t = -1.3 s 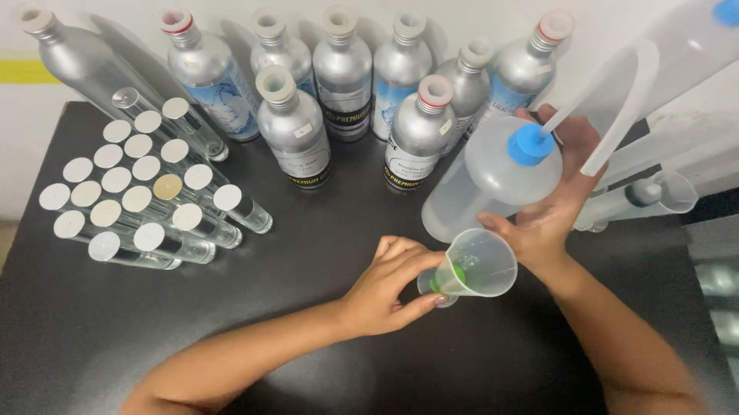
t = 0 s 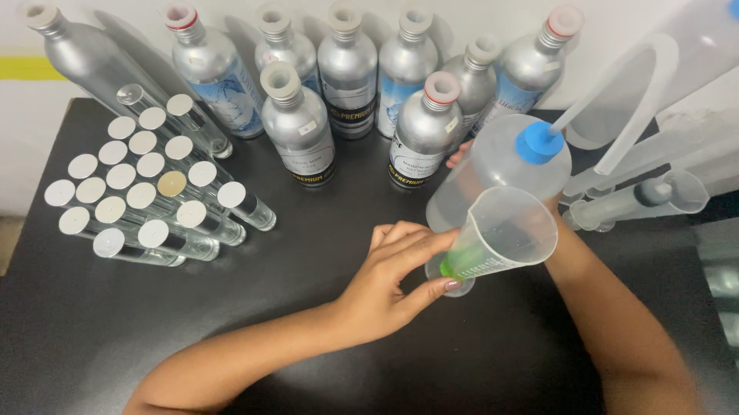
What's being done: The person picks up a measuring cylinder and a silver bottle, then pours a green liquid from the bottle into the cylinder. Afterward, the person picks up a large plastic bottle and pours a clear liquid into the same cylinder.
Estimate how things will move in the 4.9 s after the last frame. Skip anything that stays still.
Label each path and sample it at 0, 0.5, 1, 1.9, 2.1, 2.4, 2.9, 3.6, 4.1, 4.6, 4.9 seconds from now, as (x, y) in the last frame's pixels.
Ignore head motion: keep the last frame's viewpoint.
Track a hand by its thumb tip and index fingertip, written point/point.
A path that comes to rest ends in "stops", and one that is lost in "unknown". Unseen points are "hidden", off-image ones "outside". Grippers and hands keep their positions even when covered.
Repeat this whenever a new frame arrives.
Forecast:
left hand: (454, 283)/(462, 238) (453, 275)/(461, 223) (456, 279)/(463, 229) (456, 286)/(464, 240) stops
right hand: (562, 133)/(458, 144) (555, 135)/(458, 143) (548, 139)/(457, 145) (547, 143)/(463, 144) (544, 143)/(461, 145) (542, 146)/(462, 145) (543, 148)/(466, 145) (539, 152)/(467, 145) (537, 155)/(471, 147) stops

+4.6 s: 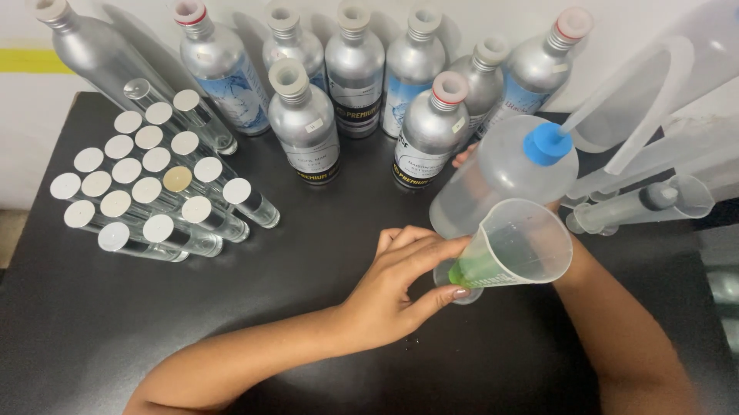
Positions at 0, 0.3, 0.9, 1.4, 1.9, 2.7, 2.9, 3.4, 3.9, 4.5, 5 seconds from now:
clear plastic measuring cylinder: (500, 255) (500, 255) (501, 256) (501, 257) (500, 255) (491, 250) (492, 250) (483, 247) (459, 246) (446, 245) (446, 251)
left hand: (463, 291)/(472, 244) (464, 292)/(473, 242) (463, 292)/(475, 243) (464, 293)/(474, 244) (463, 292)/(474, 245) (461, 290)/(468, 245) (459, 289)/(468, 246) (455, 282)/(462, 243) (439, 274)/(442, 243) (430, 273)/(432, 249) (428, 276)/(430, 254)
right hand: (541, 160)/(476, 149) (542, 161)/(480, 148) (546, 188)/(477, 151) (545, 161)/(485, 144) (550, 161)/(482, 144) (547, 158)/(483, 143) (547, 158)/(482, 144) (587, 163)/(526, 116) (494, 217)/(559, 119) stops

